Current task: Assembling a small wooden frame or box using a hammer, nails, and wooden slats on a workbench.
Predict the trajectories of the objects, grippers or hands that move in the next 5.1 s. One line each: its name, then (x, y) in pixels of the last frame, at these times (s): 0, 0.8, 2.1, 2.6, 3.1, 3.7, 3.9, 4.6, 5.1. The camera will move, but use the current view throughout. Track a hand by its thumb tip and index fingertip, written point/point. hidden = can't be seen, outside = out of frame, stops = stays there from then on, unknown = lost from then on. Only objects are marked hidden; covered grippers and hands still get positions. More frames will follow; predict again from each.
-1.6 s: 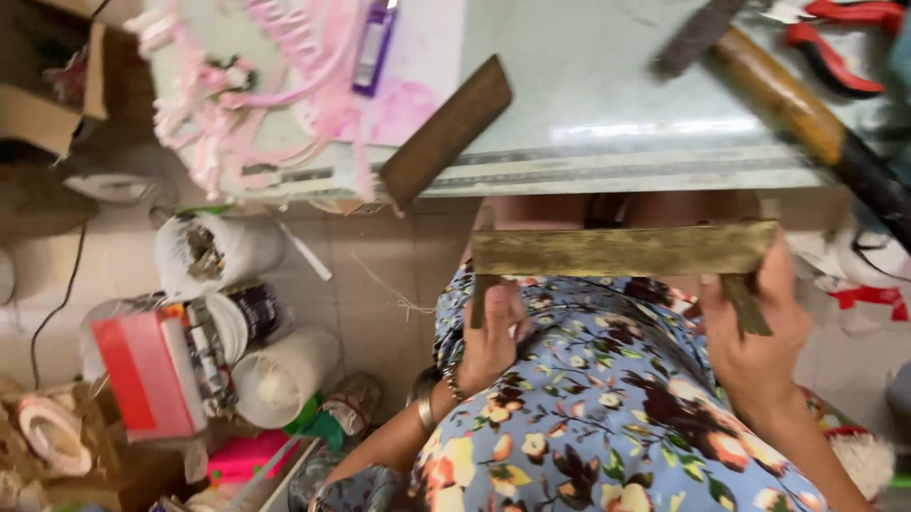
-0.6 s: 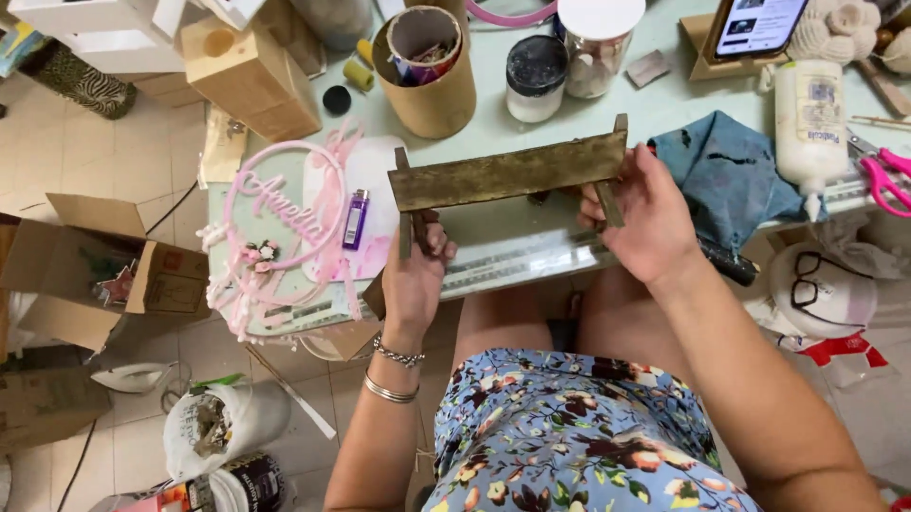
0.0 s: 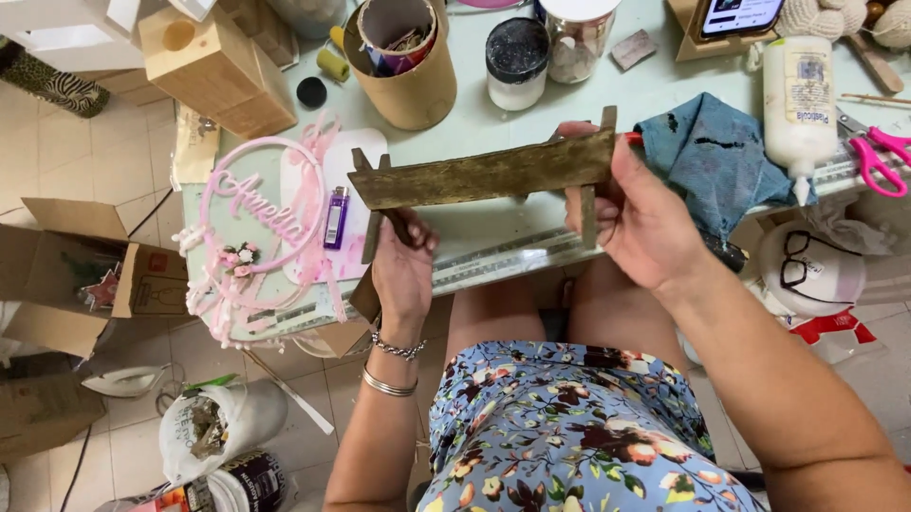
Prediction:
dark wooden slatted frame: (487, 176) (485, 187) (464, 195) (462, 183) (449, 190) (452, 194) (450, 191) (466, 185) (457, 178)
left hand: (381, 220)/(407, 212) (499, 268)/(494, 259) (491, 289)/(490, 276) (473, 276)/(465, 286) (460, 278)/(457, 270) (458, 288)/(430, 262) (456, 285)/(442, 270) (450, 270)/(458, 279) (447, 277)/(457, 266)
right hand: (629, 139)/(568, 152) (531, 267)/(569, 169) (522, 280)/(530, 278) (515, 267)/(544, 270) (473, 276)/(482, 245) (473, 272)/(484, 251) (481, 286)/(494, 229) (536, 250)/(549, 255) (524, 285)/(547, 217)

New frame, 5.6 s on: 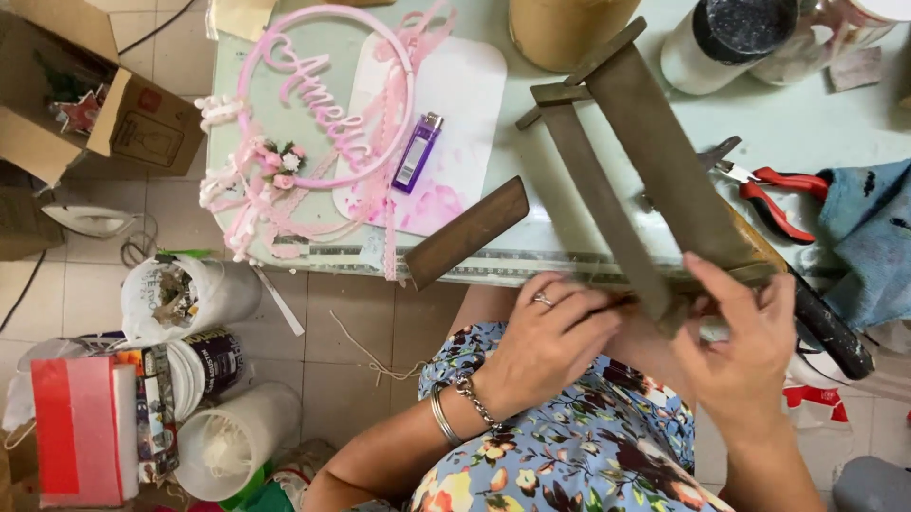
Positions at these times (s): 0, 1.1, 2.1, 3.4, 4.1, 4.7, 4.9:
dark wooden slatted frame: (648, 178) (618, 234) (606, 213) (596, 210) stops
left hand: (610, 322)/(616, 314) (446, 248)/(469, 213) (501, 237)/(517, 239) (551, 256)/(512, 247) stops
right hand: (673, 310)/(690, 265) (726, 279)/(707, 274) (725, 255)/(739, 248) (672, 262)/(703, 248) (653, 259)/(669, 257) stops

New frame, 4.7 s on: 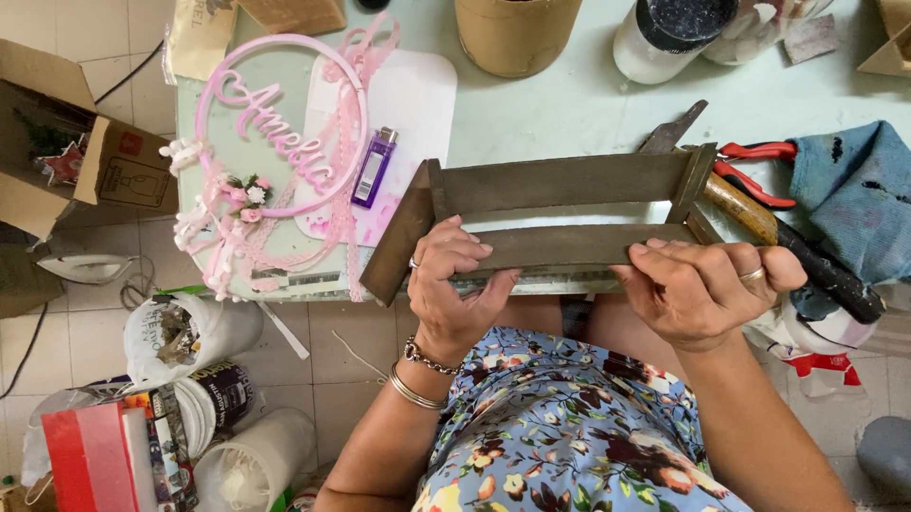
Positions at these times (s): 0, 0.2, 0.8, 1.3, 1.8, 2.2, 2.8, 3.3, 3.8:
dark wooden slatted frame: (564, 210) (564, 209) (571, 216) (579, 215) (577, 220) (583, 225) (578, 224) (558, 226) (558, 226)
short dark wooden slat: (400, 235) (400, 235) (400, 235) (400, 235) (400, 235) (400, 235) (406, 231) (510, 340) (311, 370)
left hand: (517, 264)/(471, 265) (518, 265)/(471, 267) (478, 284)/(411, 272) (433, 286)/(408, 251) (435, 294)/(405, 253) (434, 307)/(417, 266) (412, 272)/(372, 234) (500, 410)/(467, 349) (343, 422)/(355, 352)
right hand: (623, 258)/(642, 255) (621, 260)/(639, 255) (631, 279)/(679, 243) (652, 244)/(700, 200) (650, 231)/(692, 207) (656, 226)/(698, 199) (685, 250)/(738, 181) (774, 324)/(889, 295) (632, 326)/(647, 238)

